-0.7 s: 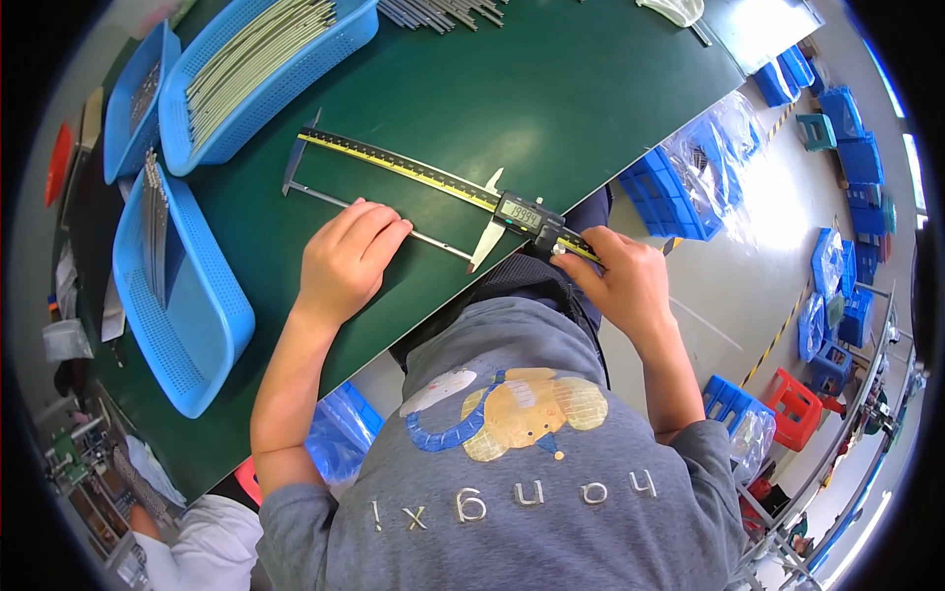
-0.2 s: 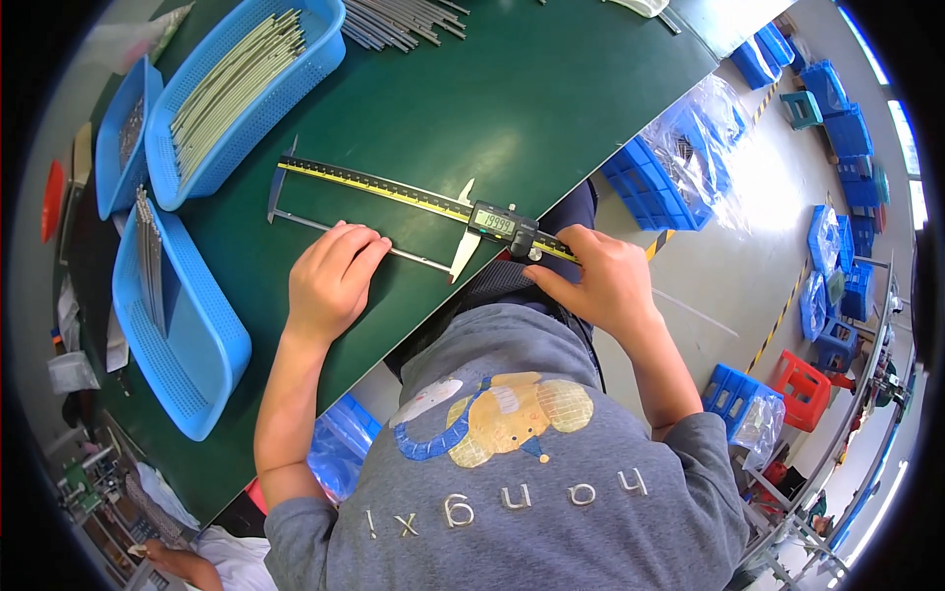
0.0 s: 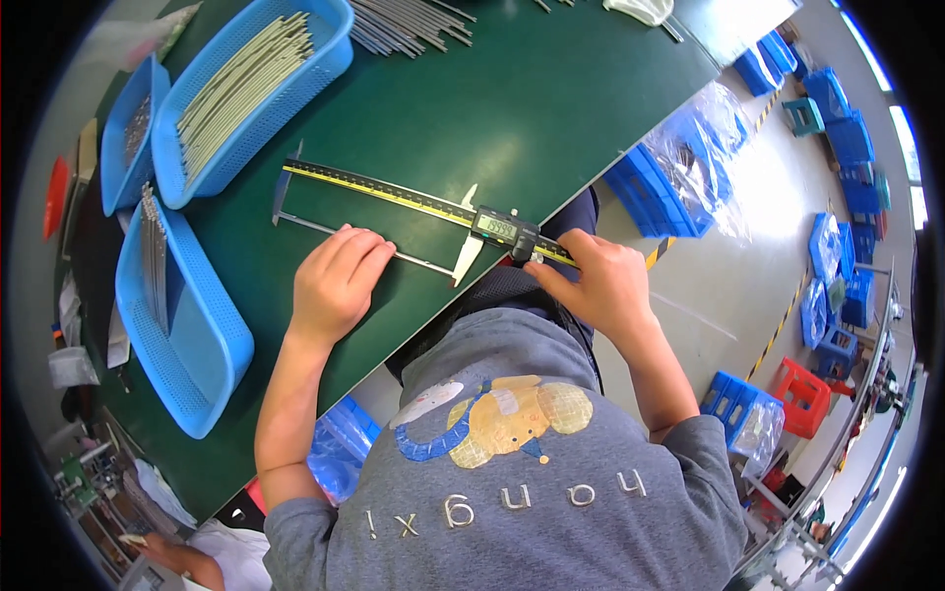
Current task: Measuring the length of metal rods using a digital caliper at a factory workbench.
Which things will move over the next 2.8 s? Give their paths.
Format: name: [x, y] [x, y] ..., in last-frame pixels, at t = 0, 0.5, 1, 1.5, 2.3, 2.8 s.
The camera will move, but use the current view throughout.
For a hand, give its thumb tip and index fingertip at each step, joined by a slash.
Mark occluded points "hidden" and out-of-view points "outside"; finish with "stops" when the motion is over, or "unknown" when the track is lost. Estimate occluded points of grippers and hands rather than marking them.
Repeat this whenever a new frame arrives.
digital caliper: [431, 205] [417, 180] [407, 156] [423, 160] [400, 171] [431, 164]
thin metal rod: [366, 245] [256, 87] hidden hidden hidden hidden
thin metal rod: hidden hidden hidden hidden [168, 265] [208, 253]
left hand: [378, 259]/[387, 247] [253, 100]/[266, 78] [287, 82]/[291, 86] [273, 101]/[269, 105] [189, 254]/[179, 254] [256, 250]/[247, 239]
right hand: [529, 275]/[563, 257] [538, 225]/[565, 207] [535, 188]/[563, 175] [532, 191]/[565, 177] [523, 199]/[554, 181] [535, 202]/[565, 186]

